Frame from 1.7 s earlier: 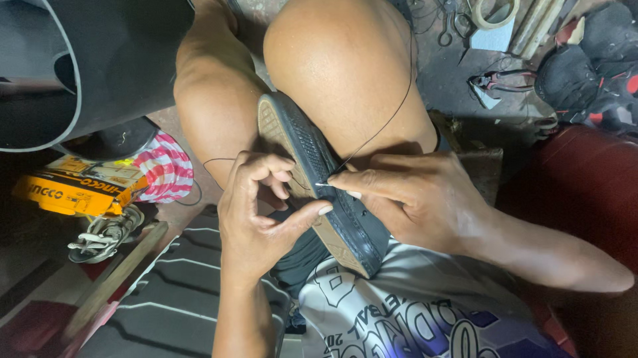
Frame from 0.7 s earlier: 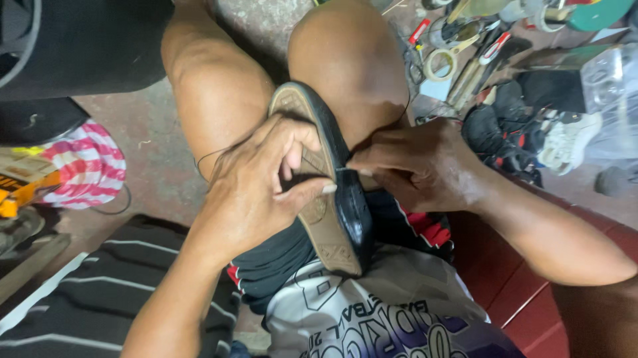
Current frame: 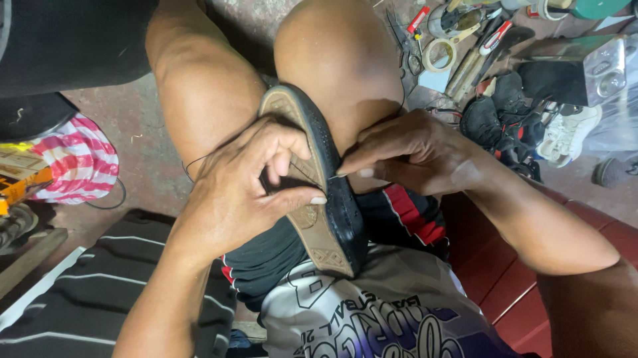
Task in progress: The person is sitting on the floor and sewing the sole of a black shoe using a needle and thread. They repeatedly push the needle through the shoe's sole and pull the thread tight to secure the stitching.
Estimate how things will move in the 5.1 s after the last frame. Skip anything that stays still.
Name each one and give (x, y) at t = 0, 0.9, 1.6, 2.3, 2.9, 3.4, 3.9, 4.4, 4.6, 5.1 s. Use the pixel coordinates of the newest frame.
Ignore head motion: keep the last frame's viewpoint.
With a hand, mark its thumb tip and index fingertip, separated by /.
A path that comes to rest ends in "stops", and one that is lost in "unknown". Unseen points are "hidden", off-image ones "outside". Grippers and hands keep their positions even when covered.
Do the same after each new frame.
black shoe with tan sole: (319, 179) (316, 176) (321, 182) (320, 175) (317, 176) (327, 168) (328, 174) (336, 177) (332, 177) (337, 175)
sewing awl needle: (338, 176) (348, 171) (340, 174) (336, 171) (361, 172) (380, 172) (367, 188) (361, 186) (359, 185) (354, 184)
black thread: (305, 173) (287, 172) (301, 182) (301, 175) (369, 152) (370, 169) (365, 186) (382, 136) (378, 146) (417, 134)
left hand: (321, 199)/(302, 152) (304, 205)/(269, 171) (290, 183)/(298, 174) (305, 183)/(294, 165) (334, 191)/(290, 161) (357, 177)/(354, 161) (329, 194)/(330, 150) (363, 204)/(324, 122) (359, 204)/(320, 122) (346, 193)/(327, 132)
right hand: (369, 169)/(346, 171) (363, 169)/(364, 168) (358, 179)/(355, 170) (340, 187)/(362, 173) (380, 155)/(429, 155) (378, 187)/(427, 173) (367, 197)/(370, 183) (430, 105)/(430, 92) (528, 80)/(527, 68) (384, 171)/(368, 143)

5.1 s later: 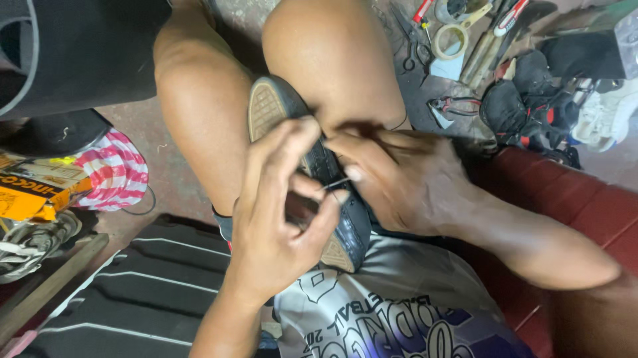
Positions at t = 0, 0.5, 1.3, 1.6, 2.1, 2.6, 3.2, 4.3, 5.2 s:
black shoe with tan sole: (313, 173) (301, 181) (300, 176) (297, 176) (308, 178) (311, 175) (310, 179) (320, 175) (322, 171)
sewing awl needle: (341, 181) (353, 176) (341, 170) (338, 170) (316, 167) (352, 164) hidden (322, 168) (330, 165)
black thread: (397, 126) (294, 199) (251, 187) (242, 190) (279, 183) (292, 180) (276, 192) (378, 113) (386, 110)
left hand: (327, 191)/(295, 132) (278, 185)/(265, 183) (229, 195)/(200, 235) (170, 202)/(172, 218) (289, 179)/(253, 197) (243, 184)/(242, 203) (308, 185)/(275, 188) (330, 186)/(278, 118) (320, 183)/(285, 121)
right hand: (371, 166)/(352, 139) (330, 213)/(329, 146) (305, 193)/(303, 149) (313, 206)/(316, 134) (310, 221)/(317, 133) (353, 184)/(364, 169) (307, 171)/(326, 183) (360, 180)/(337, 163) (383, 200)/(348, 158)

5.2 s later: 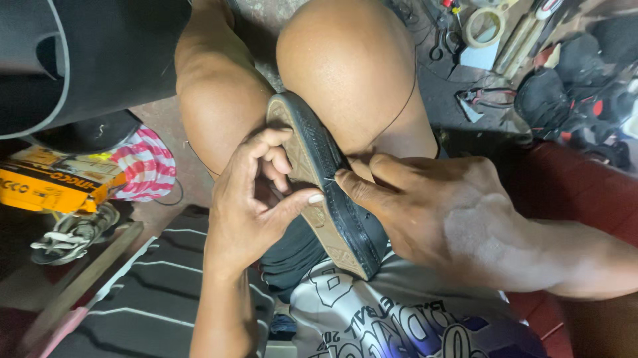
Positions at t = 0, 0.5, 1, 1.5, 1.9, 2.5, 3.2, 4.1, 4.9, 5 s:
black shoe with tan sole: (323, 185) (312, 192) (313, 194) (308, 196) (311, 192) (317, 193) (319, 193) (318, 194) (324, 193) (327, 192)
sewing awl needle: (331, 179) (333, 178) (339, 182) (335, 177) (335, 172) (328, 176) (338, 174) (376, 172) (368, 193) (347, 179)
black thread: (391, 121) (294, 185) (295, 190) (191, 184) (273, 196) (299, 182) (312, 181) (365, 172) (353, 191) (368, 182)
left hand: (322, 196)/(284, 134) (321, 198)/(280, 147) (323, 205)/(284, 146) (315, 204)/(264, 147) (242, 220)/(242, 221) (302, 188)/(294, 177) (315, 188)/(295, 171) (357, 184)/(346, 171) (344, 203)/(334, 140) (357, 198)/(333, 121)
right hand: (386, 216)/(350, 173) (368, 177)/(340, 173) (363, 176)/(349, 179) (354, 178)/(354, 174) (351, 174)/(348, 168) (352, 179)/(341, 173) (339, 182)/(383, 175) (380, 181)/(428, 167) (383, 199)/(383, 190) (360, 193)/(360, 178)

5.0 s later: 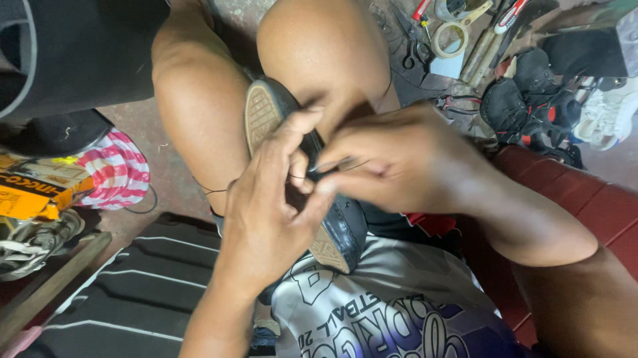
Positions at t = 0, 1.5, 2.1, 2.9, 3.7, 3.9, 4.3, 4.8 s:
black shoe with tan sole: (305, 175) (297, 184) (293, 183) (306, 179) (295, 174) (293, 175) (288, 172) (301, 178)
sewing awl needle: (324, 167) (328, 170) (329, 170) (323, 164) (329, 156) (320, 158) (332, 140) (347, 133)
black thread: (344, 167) (294, 174) (236, 201) (262, 182) (356, 103) (271, 183) (258, 187) (277, 170)
left hand: (335, 183)/(309, 102) (258, 210)/(256, 212) (182, 205)/(163, 246) (289, 167)/(248, 188) (291, 179)/(267, 166) (292, 184)/(256, 185) (292, 184)/(245, 196) (299, 202)/(205, 113)
right hand: (337, 180)/(337, 166) (305, 204)/(300, 136) (296, 190)/(290, 142) (298, 196)/(303, 118) (301, 167)/(312, 181) (291, 176)/(305, 181) (296, 159)/(314, 174) (378, 153)/(357, 140)

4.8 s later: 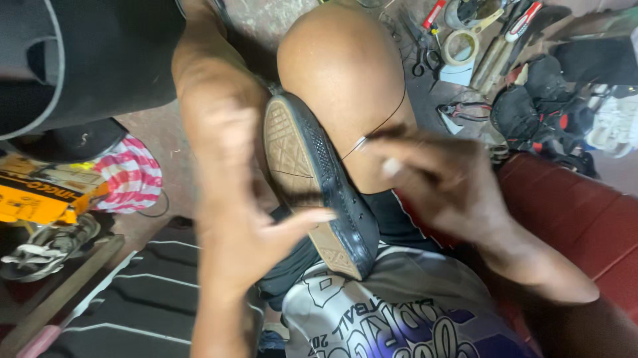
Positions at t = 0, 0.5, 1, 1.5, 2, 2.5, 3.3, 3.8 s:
black shoe with tan sole: (317, 183) (331, 178) (331, 178) (321, 182) (314, 183) (313, 191) (325, 190) (324, 184)
sewing awl needle: (363, 141) (329, 168) (336, 167) (336, 165) (335, 166) (339, 163) (333, 165) (333, 163)
black thread: (294, 175) (386, 117) (386, 117) (299, 179) (292, 175) (283, 176) (310, 172) (305, 168)
left hand: (314, 206)/(229, 118) (335, 195)/(294, 92) (331, 198)/(298, 99) (330, 191)/(294, 108) (327, 196)/(292, 111) (315, 201)/(268, 149) (301, 174)/(301, 163) (311, 178)/(297, 158)
right hand: (393, 161)/(373, 148) (367, 180)/(342, 161) (380, 189)/(350, 161) (370, 158)/(344, 158) (357, 161)/(348, 162) (343, 163)/(349, 158) (358, 168)/(347, 159) (341, 175)/(356, 161)

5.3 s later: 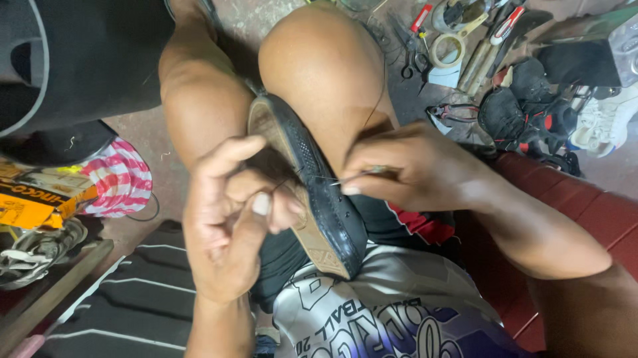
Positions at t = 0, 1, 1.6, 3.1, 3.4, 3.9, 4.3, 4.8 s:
sewing awl needle: (349, 179) hidden (352, 162) (316, 171) (325, 173) (347, 166) (380, 135) (342, 172)
black thread: (304, 179) (354, 132) (297, 173) (296, 212) (285, 177) (290, 182) (287, 183) (259, 208)
left hand: (274, 191)/(262, 145) (333, 197)/(257, 110) (271, 196)/(244, 171) (272, 187)/(257, 179) (290, 180)/(267, 189) (248, 191)/(251, 209) (293, 186)/(272, 176) (304, 194)/(247, 219)
right hand: (341, 193)/(341, 174) (491, 95)/(487, 84) (333, 195)/(323, 137) (313, 231)/(312, 132) (308, 216)/(307, 135) (346, 180)/(354, 176) (359, 152)/(362, 173) (309, 176)/(321, 185)

